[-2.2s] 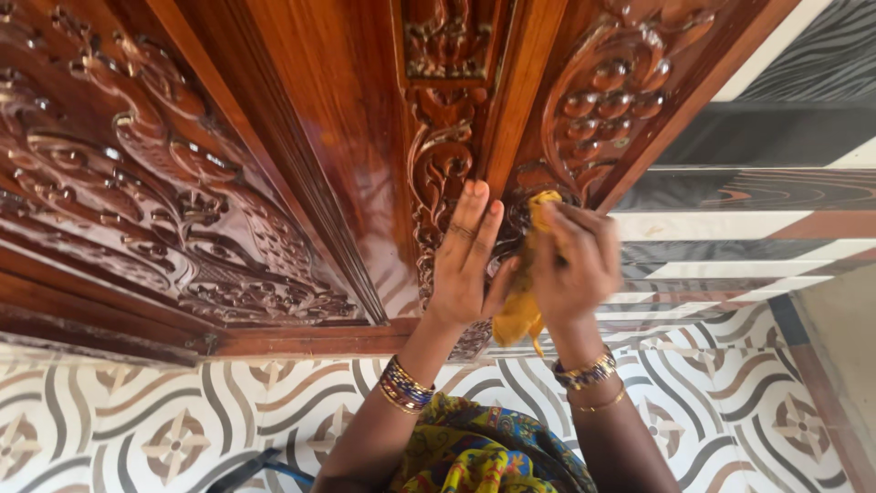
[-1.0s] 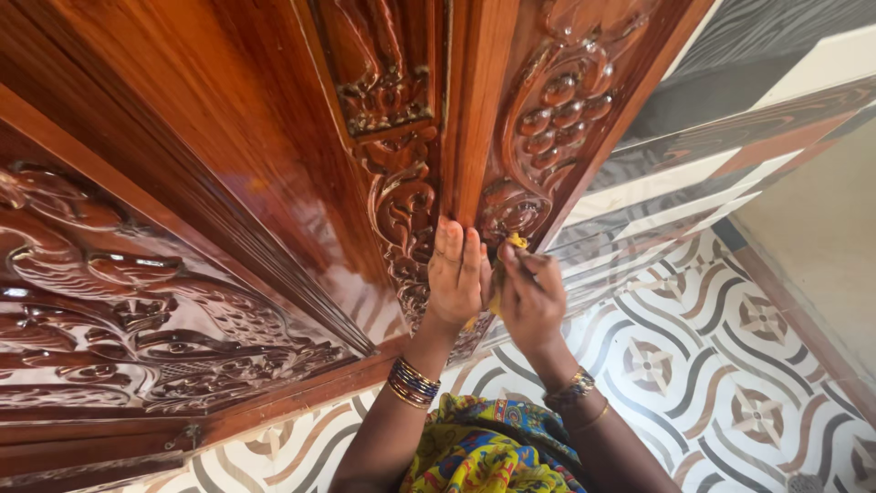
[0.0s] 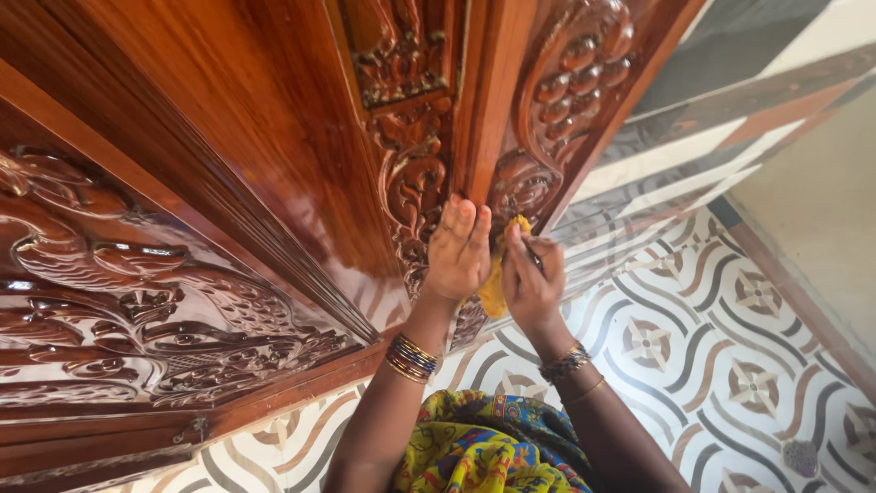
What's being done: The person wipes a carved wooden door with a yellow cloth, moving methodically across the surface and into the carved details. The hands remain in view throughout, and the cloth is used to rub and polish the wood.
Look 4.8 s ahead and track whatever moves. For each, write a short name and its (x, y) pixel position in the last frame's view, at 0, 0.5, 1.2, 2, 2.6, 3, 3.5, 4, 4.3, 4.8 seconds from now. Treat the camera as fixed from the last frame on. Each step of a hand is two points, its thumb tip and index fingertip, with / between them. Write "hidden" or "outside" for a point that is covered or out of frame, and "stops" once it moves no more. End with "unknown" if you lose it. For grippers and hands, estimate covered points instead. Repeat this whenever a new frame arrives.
yellow cloth: (498, 274) (473, 300) (467, 305) (476, 321) (464, 295) (471, 217) (472, 219) (486, 269) (481, 274) (511, 276)
left hand: (479, 231)/(483, 206) (482, 233)/(491, 207) (475, 235)/(488, 210) (458, 240)/(478, 213) (442, 258)/(461, 232) (436, 263)/(441, 226) (457, 260)/(448, 223) (463, 263)/(454, 215) (473, 261)/(461, 221) (486, 238)/(477, 210)
right hand: (512, 246)/(513, 224) (498, 268)/(504, 241) (483, 288)/(480, 261) (488, 279)/(478, 262) (488, 250)/(485, 226) (473, 204)/(476, 186) (488, 222)/(482, 207) (499, 253)/(497, 240) (478, 262)/(479, 247) (501, 275)/(499, 261)

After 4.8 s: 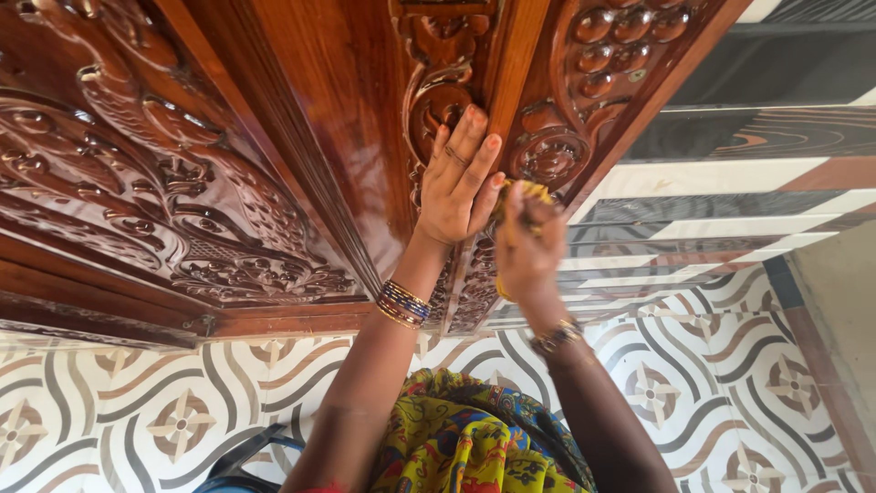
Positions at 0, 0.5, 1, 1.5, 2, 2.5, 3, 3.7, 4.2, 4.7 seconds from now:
yellow cloth: (515, 226) (498, 263) (494, 243) (523, 265) (503, 256) (506, 248) (491, 268) (479, 263) (488, 268) (521, 252)
left hand: (497, 172)/(494, 131) (496, 169)/(492, 129) (498, 167)/(492, 129) (499, 164)/(492, 129) (497, 167)/(491, 130) (497, 163)/(490, 128) (491, 165)/(484, 128) (492, 167)/(484, 131) (493, 166)/(486, 131) (499, 185)/(492, 155)
right hand: (505, 224)/(506, 205) (512, 254)/(513, 250) (495, 256)/(492, 243) (527, 208)/(551, 204) (520, 238)/(518, 219) (521, 226)/(519, 209) (511, 237)/(523, 213) (494, 247)/(497, 229) (496, 251)/(496, 236) (535, 235)/(548, 215)

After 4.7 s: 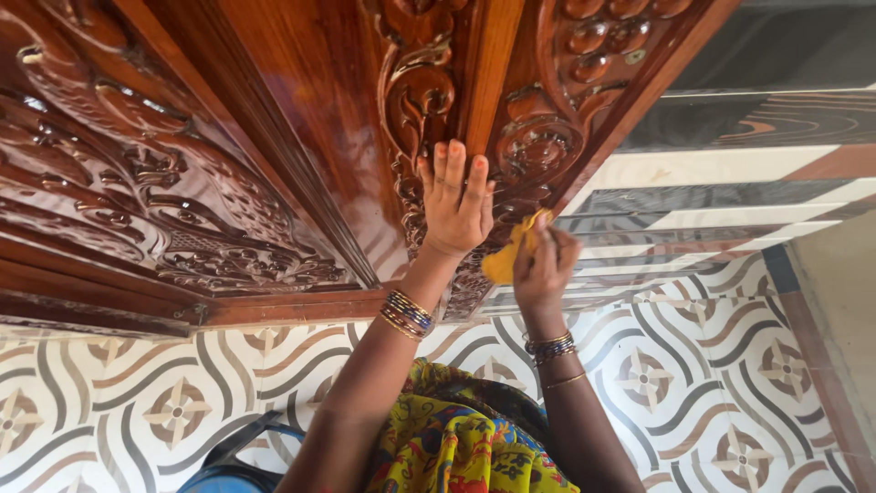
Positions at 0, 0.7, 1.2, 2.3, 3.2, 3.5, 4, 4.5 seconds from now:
yellow cloth: (511, 252) (508, 260) (510, 260) (521, 252) (572, 170) (557, 190) (568, 145) (622, 60)
left hand: (487, 183)/(479, 154) (483, 183)/(479, 154) (482, 186)/(480, 159) (480, 191)/(479, 161) (472, 181)/(476, 149) (471, 178)/(476, 145) (511, 103)/(507, 48) (520, 108)/(511, 55)
right hand: (525, 234)/(538, 214) (534, 235)/(545, 226) (538, 247)/(540, 234) (554, 231)/(553, 218) (611, 98)/(633, 96) (595, 159)/(602, 138) (614, 101)/(626, 92) outside

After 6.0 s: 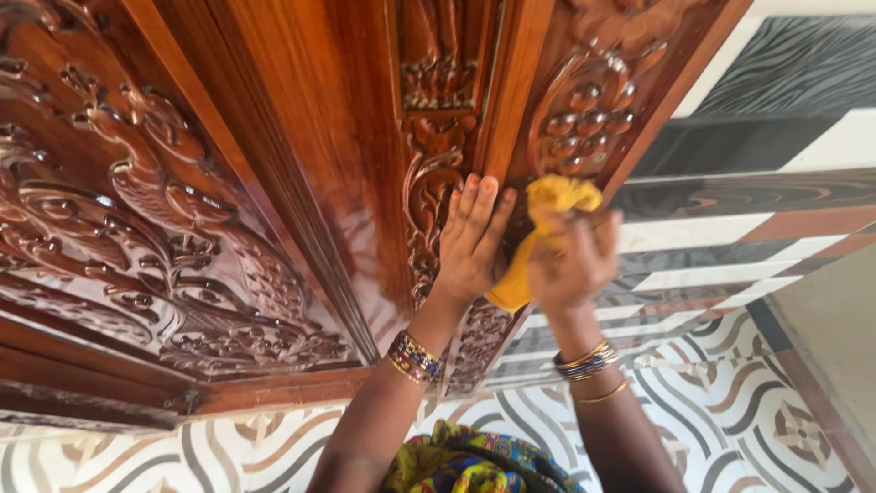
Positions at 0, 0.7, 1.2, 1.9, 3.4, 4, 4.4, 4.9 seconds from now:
yellow cloth: (537, 233) (544, 187) (502, 223) (500, 272) (467, 317) (507, 298) (503, 320) (510, 333)
left hand: (489, 225)/(506, 190) (488, 230)/(472, 204) (480, 235)/(482, 198) (478, 238)/(481, 204) (474, 241)/(480, 206) (481, 248)/(485, 216) (493, 256)/(492, 228) (504, 258)/(492, 228)
right hand: (561, 224)/(552, 191) (568, 166)/(584, 141) (521, 225)/(513, 190) (529, 254)/(526, 226) (488, 284)/(492, 258) (518, 285)/(525, 273) (519, 307)/(527, 288) (521, 327)/(519, 315)

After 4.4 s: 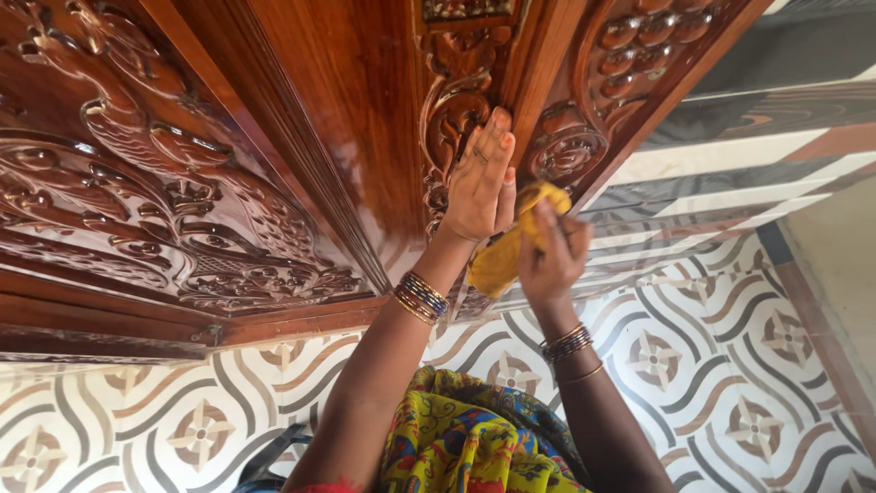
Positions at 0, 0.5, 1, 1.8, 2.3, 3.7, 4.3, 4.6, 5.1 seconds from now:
yellow cloth: (513, 242) (520, 257) (505, 263) (530, 254) (520, 267) (564, 243) (559, 236) (536, 256) (542, 244)
left hand: (505, 169)/(506, 132) (518, 171)/(507, 131) (520, 171)/(507, 132) (523, 175)/(514, 134) (520, 177)/(510, 136) (530, 179)/(515, 132) (528, 181)/(511, 135) (526, 179)/(511, 137) (521, 170)/(510, 137)
right hand: (531, 228)/(542, 207) (532, 251)/(531, 238) (509, 251)/(503, 237) (544, 230)/(554, 215) (524, 253)/(527, 239) (587, 221)/(599, 204) (586, 222)/(596, 205) (550, 247)/(554, 237) (560, 234)/(567, 221)

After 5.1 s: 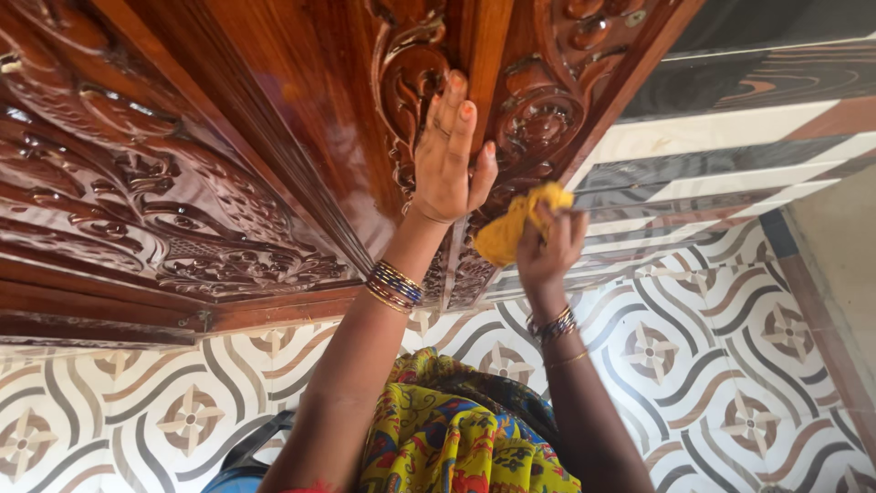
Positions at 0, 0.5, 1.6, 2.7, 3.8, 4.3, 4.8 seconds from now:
yellow cloth: (515, 226) (513, 222) (486, 240) (520, 277) (433, 321) (447, 347) (466, 333)
blue round stool: (246, 464) (246, 464) (246, 464) (248, 421) (284, 423) hidden hidden
left hand: (485, 143)/(467, 101) (480, 138)/(465, 101) (479, 142)/(463, 102) (337, 377)/(332, 380) (308, 388)/(304, 388) (357, 378)/(354, 372) (376, 346)/(375, 334)
right hand: (534, 215)/(542, 201) (534, 210)/(542, 199) (491, 236)/(494, 226) (534, 268)/(540, 263) (444, 315)/(449, 306) (453, 336)/(457, 325) (477, 326)/(479, 316)

